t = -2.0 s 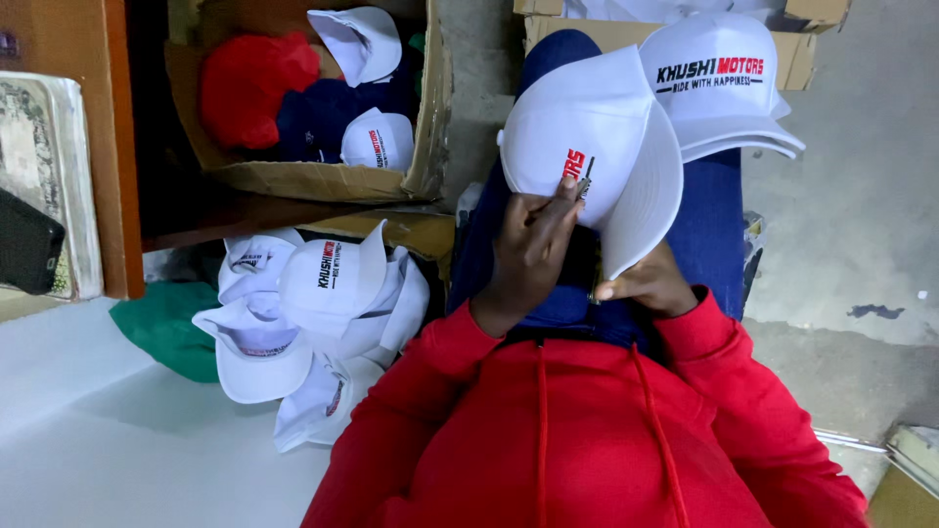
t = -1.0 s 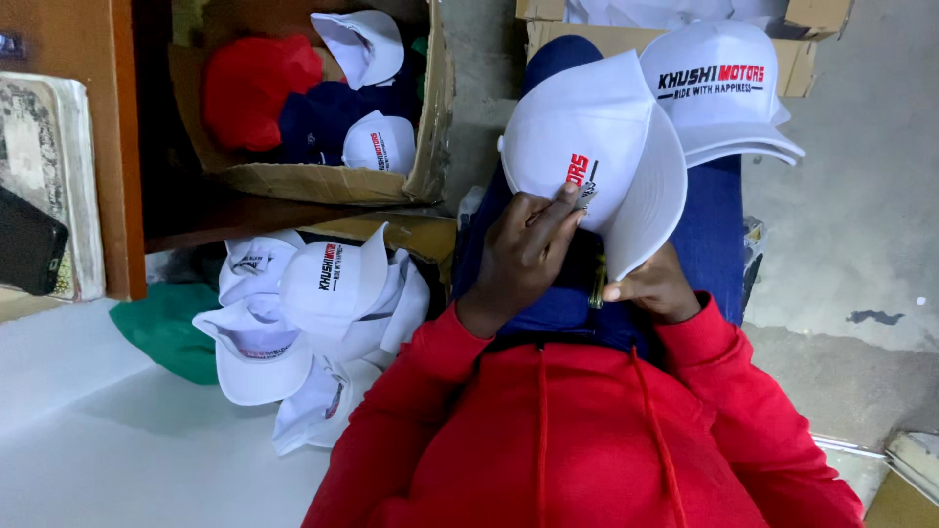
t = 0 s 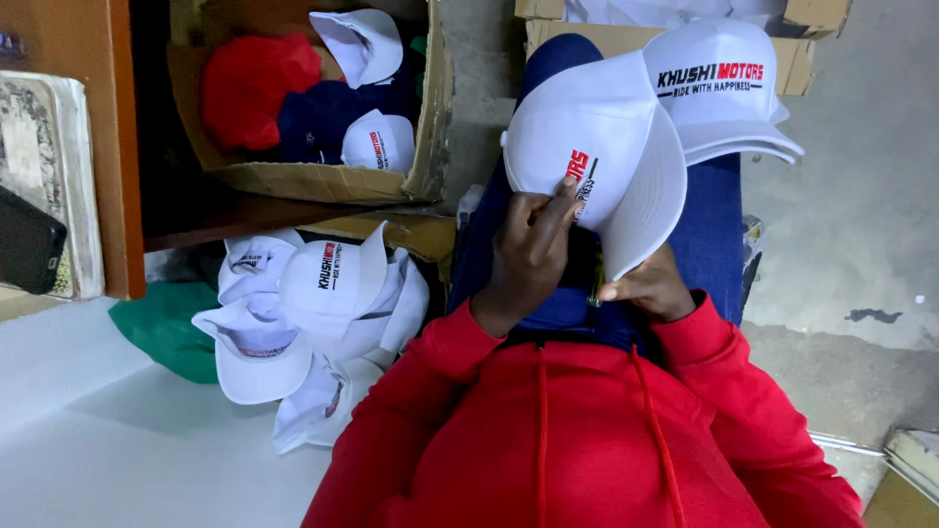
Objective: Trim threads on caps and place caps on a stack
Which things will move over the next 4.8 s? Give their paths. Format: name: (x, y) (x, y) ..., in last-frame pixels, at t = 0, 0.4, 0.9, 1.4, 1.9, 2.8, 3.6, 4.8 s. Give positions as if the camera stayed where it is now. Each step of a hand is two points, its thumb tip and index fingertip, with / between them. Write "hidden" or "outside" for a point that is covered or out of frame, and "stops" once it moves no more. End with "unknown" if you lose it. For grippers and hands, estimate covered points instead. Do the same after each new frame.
pink thread snips: (572, 198) (584, 187) (584, 241) (583, 287) (574, 199) (580, 186) stops
left hand: (577, 205)/(575, 180) (586, 212)/(588, 184) (573, 301)/(596, 307) (594, 305)/(593, 286) (574, 219)/(584, 176) (580, 198)/(578, 190) (575, 201)/(579, 185) (565, 196)/(575, 192)
right hand: (595, 289)/(604, 208) (591, 288)/(606, 196) (676, 189)/(618, 147) (665, 172)/(624, 134) (662, 154)/(615, 131) (653, 169)/(613, 122) (662, 178)/(618, 128) (665, 159)/(605, 137)

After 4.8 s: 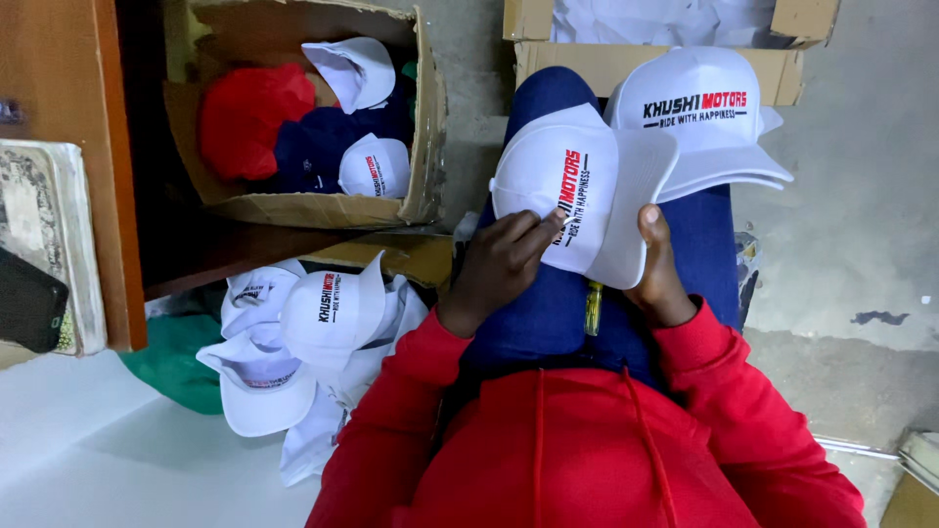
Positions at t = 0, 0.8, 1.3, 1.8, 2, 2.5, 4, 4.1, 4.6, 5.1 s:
white cap with Khushi Motors logo: (581, 191) (584, 193) (584, 193) (581, 192) (582, 199) (585, 199) (614, 168) stops
pink thread snips: (563, 223) (560, 231) (558, 230) (559, 228) (557, 235) (581, 328) (555, 356) stops
yellow lighter: (593, 308) (593, 308) (593, 308) (593, 308) (593, 308) (593, 308) (546, 217) (533, 237) (536, 222) (539, 240)
left hand: (554, 231)/(563, 227) (561, 240)/(566, 215) (554, 237)/(558, 228) (564, 234)/(569, 224) (561, 243)/(563, 222) (581, 347)/(587, 316) (531, 222)/(564, 222) (517, 212)/(542, 261) (521, 214)/(551, 228) (524, 213)/(551, 264)
right hand: (648, 200)/(590, 174) (653, 207)/(594, 177) (655, 206)/(591, 180) (651, 207)/(590, 179) (659, 205)/(594, 185) (666, 217)/(603, 185) (621, 281)/(623, 217) (615, 284)/(621, 216) (613, 288)/(615, 223) (603, 300)/(601, 250)

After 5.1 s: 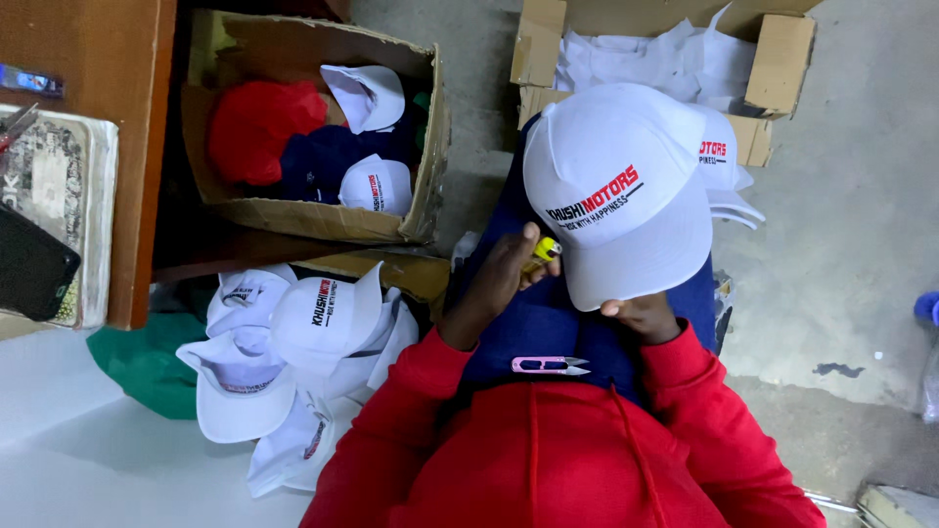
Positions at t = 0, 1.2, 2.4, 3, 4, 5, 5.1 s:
white cap with Khushi Motors logo: (618, 194) (607, 207) (608, 203) (575, 183) (580, 174) (590, 182) (588, 180)
yellow lighter: (544, 251) (561, 241) (561, 235) (468, 213) (532, 211) (529, 219) (525, 226)
left hand: (534, 224)/(554, 273) (550, 223)/(555, 269) (561, 220)/(552, 247) (430, 186)/(487, 219) (530, 203)/(526, 224) (545, 205)/(533, 226) (526, 193)/(519, 223)
right hand: (599, 312)/(600, 265) (566, 323)/(575, 297) (587, 310)/(581, 264) (603, 288)/(605, 209) (586, 290)/(587, 222) (560, 294)/(551, 259) (570, 296)/(559, 260)

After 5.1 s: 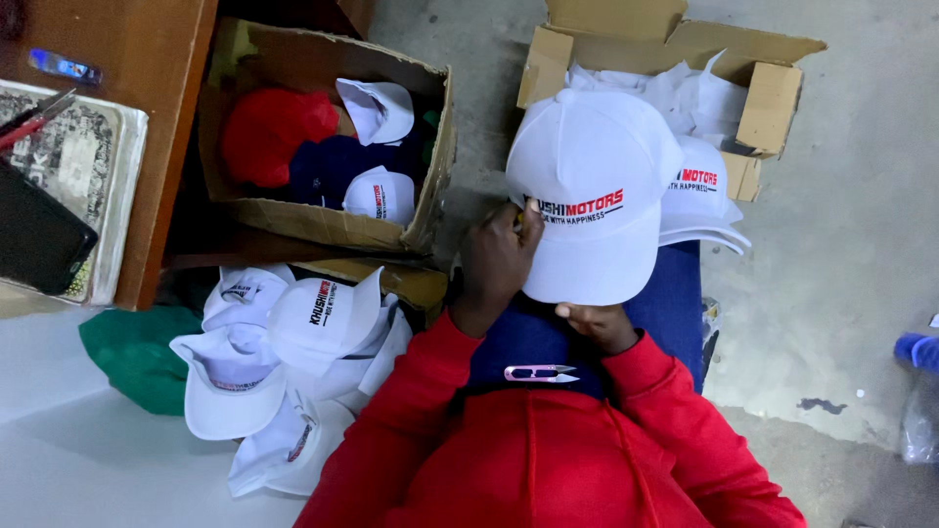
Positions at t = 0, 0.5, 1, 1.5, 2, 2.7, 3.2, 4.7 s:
white cap with Khushi Motors logo: (593, 195) (580, 189) (406, 214) (299, 313) (308, 271) stops
white cap with Khushi Motors logo: (698, 186) (698, 186) (698, 186) (698, 186) (698, 186) (698, 186) (705, 177) (617, 226)
pink thread snips: (540, 374) (540, 374) (540, 374) (540, 374) (554, 339) (578, 281) (648, 190) (604, 279)
yellow lighter: (530, 235) (510, 267) (483, 251) (333, 259) (583, 335) stops
left hand: (533, 205)/(524, 234) (546, 293)/(524, 254) (471, 248)/(463, 227) (363, 267)/(326, 272) (616, 360)/(592, 321) (564, 285)/(572, 291) (657, 201)/(658, 187) (612, 294)/(635, 258)
right hand: (568, 306)/(560, 271) (585, 282)/(564, 240) (569, 249)/(522, 234) (547, 251)/(527, 250) (661, 259)/(640, 286) (714, 237)/(667, 261) (674, 229)/(656, 252) (684, 241)/(623, 206)

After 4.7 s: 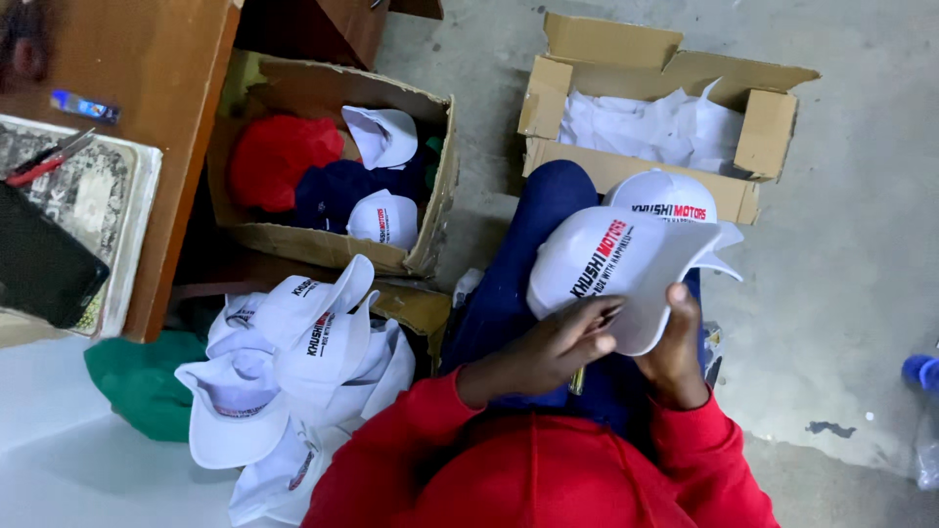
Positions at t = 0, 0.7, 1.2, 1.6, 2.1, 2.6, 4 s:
white cap with Khushi Motors logo: (616, 274) (598, 273) (596, 271) (596, 270) (593, 268) (588, 270) (571, 272)
pink thread snips: (605, 318) (569, 295) (568, 288) (572, 287) (576, 286) hidden hidden
left hand: (613, 333)/(635, 295) (567, 306)/(568, 292) (563, 297)/(561, 288) (567, 296)/(567, 285) (571, 293)/(568, 291) (564, 296)/(566, 289) (547, 302)/(547, 303)
right hand: (683, 280)/(623, 242) (653, 270)/(589, 261) (659, 265)/(590, 260) (657, 265)/(590, 256) (658, 263)/(596, 254) (651, 266)/(595, 256) (629, 240)/(566, 248)

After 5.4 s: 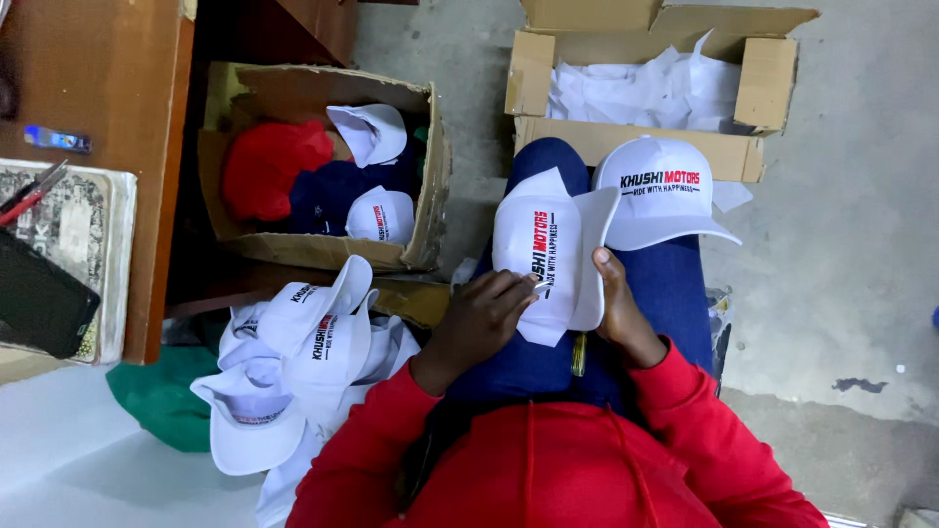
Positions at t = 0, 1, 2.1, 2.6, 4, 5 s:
right hand: (601, 233)/(551, 236) (587, 249)/(549, 238) (595, 254)/(551, 242) (575, 267)/(548, 243) (612, 246)/(558, 243) (619, 255)/(567, 248)

